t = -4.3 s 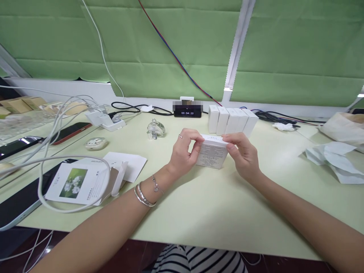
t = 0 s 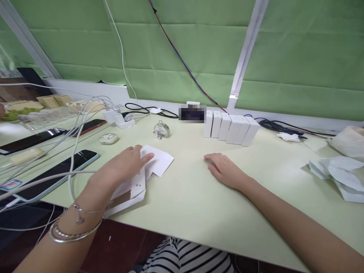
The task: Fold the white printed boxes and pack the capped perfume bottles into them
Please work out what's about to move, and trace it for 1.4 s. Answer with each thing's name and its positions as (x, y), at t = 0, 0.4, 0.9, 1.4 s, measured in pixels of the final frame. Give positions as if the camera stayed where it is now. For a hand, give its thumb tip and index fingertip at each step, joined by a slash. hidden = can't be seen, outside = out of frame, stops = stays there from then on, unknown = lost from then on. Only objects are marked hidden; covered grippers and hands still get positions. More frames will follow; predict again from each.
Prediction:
white box with green flower picture: (126, 190) (175, 196) (203, 163) (200, 175)
plain white cardboard insert: (158, 161) (198, 161) (210, 151) (205, 152)
left hand: (154, 153)/(146, 151) (197, 155)/(187, 154) (205, 152)/(205, 149) (198, 146)/(198, 152)
right hand: (209, 166)/(203, 160) (190, 218)/(172, 205) (217, 165)/(212, 170) (214, 167)/(206, 161)

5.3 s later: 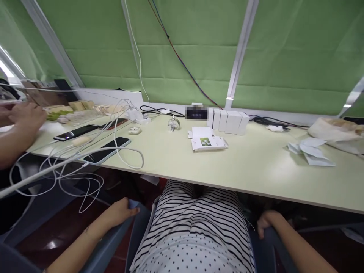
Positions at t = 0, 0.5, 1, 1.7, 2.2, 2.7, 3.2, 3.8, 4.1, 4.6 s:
white box with green flower picture: (207, 143) (207, 143) (207, 144) (208, 145) (207, 146) (207, 147) (207, 147) (207, 146) (222, 142) (242, 142)
plain white cardboard insert: (201, 132) (201, 132) (201, 132) (201, 132) (201, 132) (201, 132) (201, 132) (201, 132) (202, 134) (207, 143)

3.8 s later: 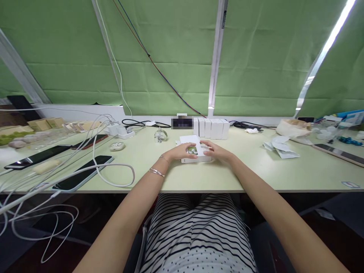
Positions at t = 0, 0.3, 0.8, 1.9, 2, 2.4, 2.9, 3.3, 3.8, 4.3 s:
white box with green flower picture: (197, 153) (210, 147) (227, 145) stops
plain white cardboard insert: (189, 140) (191, 142) (197, 149) (198, 154) stops
left hand: (197, 155)/(196, 144) (189, 147)/(184, 138) (189, 149)/(184, 153) (195, 163)/(197, 147) (195, 163)/(197, 147) (196, 163)/(197, 147) (195, 151)/(193, 141) (185, 142)/(183, 141) (187, 142)/(186, 141) (196, 162)/(197, 146)
right hand: (203, 153)/(200, 142) (218, 154)/(215, 145) (215, 146)/(209, 141) (204, 159)/(203, 148) (205, 160)/(204, 148) (206, 162)/(203, 149) (206, 160)/(204, 147) (206, 160)/(205, 148) (206, 160)/(205, 148) (209, 148)/(209, 142)

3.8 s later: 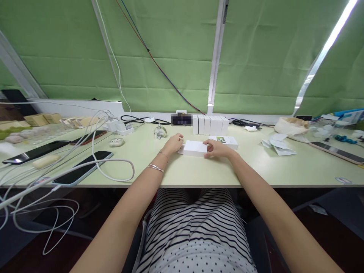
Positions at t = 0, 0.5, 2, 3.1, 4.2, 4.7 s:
white box with green flower picture: (225, 141) (227, 141) (207, 137) (205, 136) (203, 139) (201, 139)
plain white cardboard insert: (195, 148) (196, 149) (195, 156) stops
left hand: (186, 139)/(185, 138) (194, 158)/(195, 143) (201, 143)/(201, 131) (206, 153)/(201, 125) (203, 151)/(204, 137) (205, 150)/(203, 130)
right hand: (204, 157)/(203, 145) (207, 145)/(207, 139) (201, 149)/(204, 129) (200, 149)/(204, 127) (200, 149)/(203, 138) (200, 150)/(202, 138)

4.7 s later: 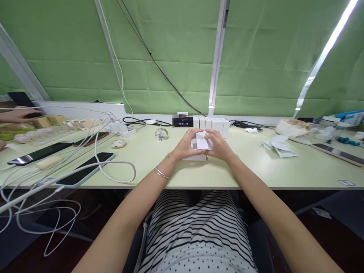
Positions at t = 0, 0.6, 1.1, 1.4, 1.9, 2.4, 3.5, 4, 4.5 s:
white box with green flower picture: (202, 140) (201, 140) (200, 140) (200, 140) (200, 140) (201, 140) (219, 142) (229, 146) (224, 146)
left hand: (206, 152)/(204, 132) (204, 151)/(203, 139) (204, 149)/(202, 139) (204, 149)/(202, 138) (204, 150)/(203, 139) (205, 150)/(203, 138) (197, 161)/(197, 144) stops
right hand: (201, 151)/(203, 139) (201, 151)/(202, 139) (202, 149)/(201, 139) (201, 149)/(201, 138) (200, 150)/(201, 140) (200, 150)/(202, 139) (214, 140)/(213, 136) (213, 144)/(210, 138) (224, 155)/(220, 141)

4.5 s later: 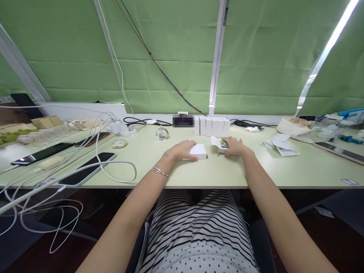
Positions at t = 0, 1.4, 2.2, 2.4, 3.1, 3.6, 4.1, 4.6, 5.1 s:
white box with green flower picture: (224, 145) (211, 149) (210, 148) (210, 148) (221, 145) (230, 144) stops
plain white cardboard insert: (198, 151) (195, 150) (194, 149) (193, 149) (196, 151) (198, 153) (197, 149) (197, 144) (201, 146)
left hand: (197, 160)/(197, 144) (199, 159)/(198, 142) (198, 159)/(197, 141) (199, 158)/(197, 141) (197, 159)/(195, 143) (195, 162)/(199, 145) (188, 150)/(187, 149) (191, 146)/(188, 133) (200, 156)/(199, 137)
right hand: (225, 154)/(221, 140) (216, 158)/(208, 142) (215, 158)/(208, 143) (214, 158)/(207, 143) (222, 149)/(216, 141) (204, 158)/(199, 146) (202, 155)/(204, 146) (201, 154)/(204, 142) (200, 164)/(200, 140)

